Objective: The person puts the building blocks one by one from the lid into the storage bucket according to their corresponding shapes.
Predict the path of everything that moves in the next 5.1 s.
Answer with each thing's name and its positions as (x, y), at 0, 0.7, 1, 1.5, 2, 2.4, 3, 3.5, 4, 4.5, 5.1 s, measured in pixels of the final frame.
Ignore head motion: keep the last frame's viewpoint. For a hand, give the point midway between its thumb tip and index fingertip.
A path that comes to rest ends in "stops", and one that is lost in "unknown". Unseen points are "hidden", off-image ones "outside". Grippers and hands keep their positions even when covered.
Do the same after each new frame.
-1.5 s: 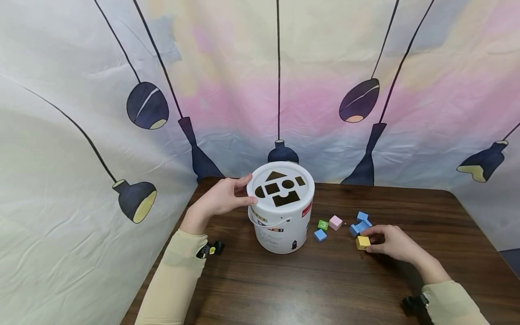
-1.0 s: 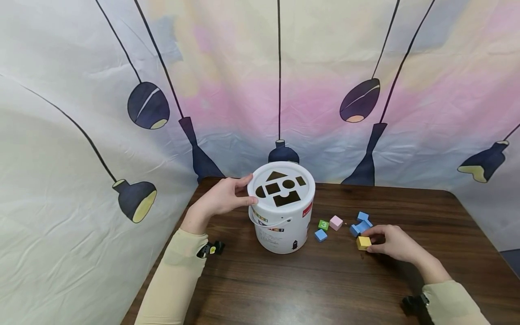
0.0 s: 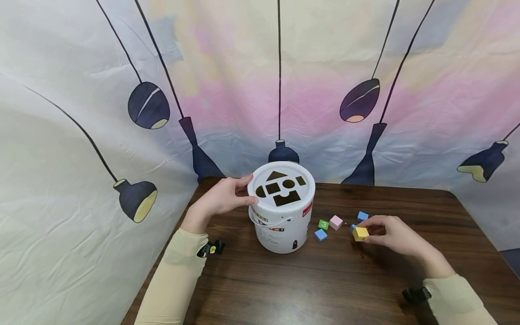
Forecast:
yellow cube block: (361, 234) (351, 214) (343, 208) (330, 199) (306, 190) (284, 186) (275, 183) (274, 185) (273, 185) hidden hidden
right hand: (356, 235) (347, 214) (339, 208) (327, 199) (302, 190) (279, 185) (269, 182) (267, 183) (266, 184) (269, 183) (281, 178)

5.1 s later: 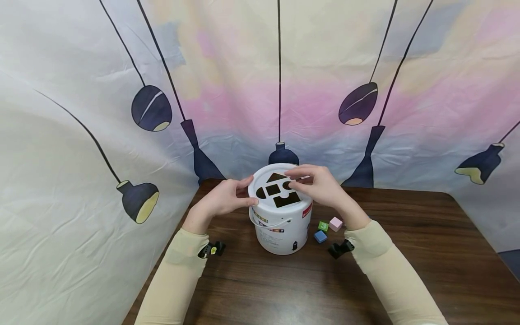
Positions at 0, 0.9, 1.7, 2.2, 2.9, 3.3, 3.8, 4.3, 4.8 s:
blue arch block: (360, 229) (360, 229) (360, 229) (360, 229) (361, 229) (362, 228) (365, 223) (360, 213) (336, 190)
right hand: (281, 179) (339, 194) (364, 222) (361, 227) (356, 229) (357, 230) (359, 224) (353, 213) (328, 187)

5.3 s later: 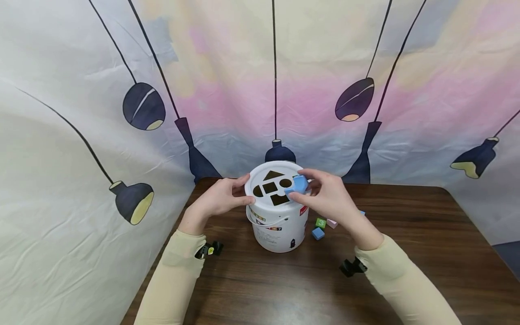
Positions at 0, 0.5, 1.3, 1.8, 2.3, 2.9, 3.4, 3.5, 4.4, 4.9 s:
blue arch block: (297, 186) (289, 188) (284, 191) (283, 194) hidden hidden hidden hidden hidden hidden
right hand: (288, 184) (276, 190) (272, 193) (275, 200) (274, 199) (278, 194) (306, 180) (317, 181) (352, 209) (353, 215)

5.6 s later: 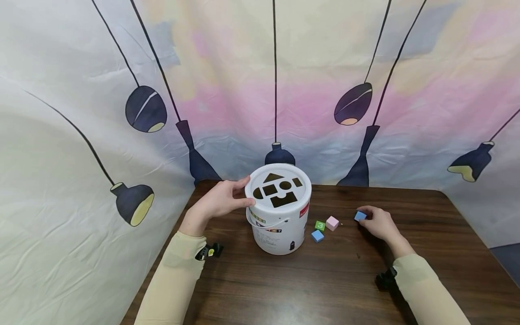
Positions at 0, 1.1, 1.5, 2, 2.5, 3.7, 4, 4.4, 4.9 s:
small blue rectangular block: (360, 217) (361, 214) (351, 196) (317, 178) (303, 178) (300, 180) hidden hidden hidden
right hand: (353, 216) (354, 214) (344, 196) (309, 176) (291, 177) (290, 179) (290, 179) (290, 179) (303, 179)

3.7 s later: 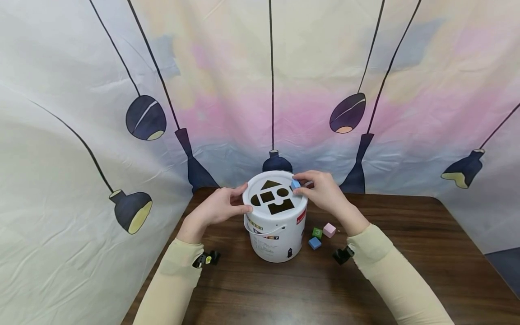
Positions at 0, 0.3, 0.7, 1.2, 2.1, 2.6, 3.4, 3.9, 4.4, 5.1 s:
right hand: (287, 185) (287, 186) (287, 185) (300, 185) (326, 210) (323, 227) stops

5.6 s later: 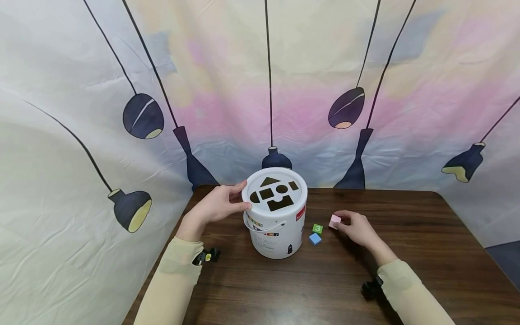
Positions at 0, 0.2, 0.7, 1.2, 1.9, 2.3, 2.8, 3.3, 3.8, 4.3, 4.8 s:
pink cube block: (335, 221) (338, 214) (341, 191) (320, 180) (280, 184) (268, 190) (268, 192) hidden hidden hidden hidden
right hand: (329, 219) (333, 212) (337, 188) (315, 178) (273, 181) (260, 187) (259, 191) (261, 189) (263, 186) (275, 181) (301, 179)

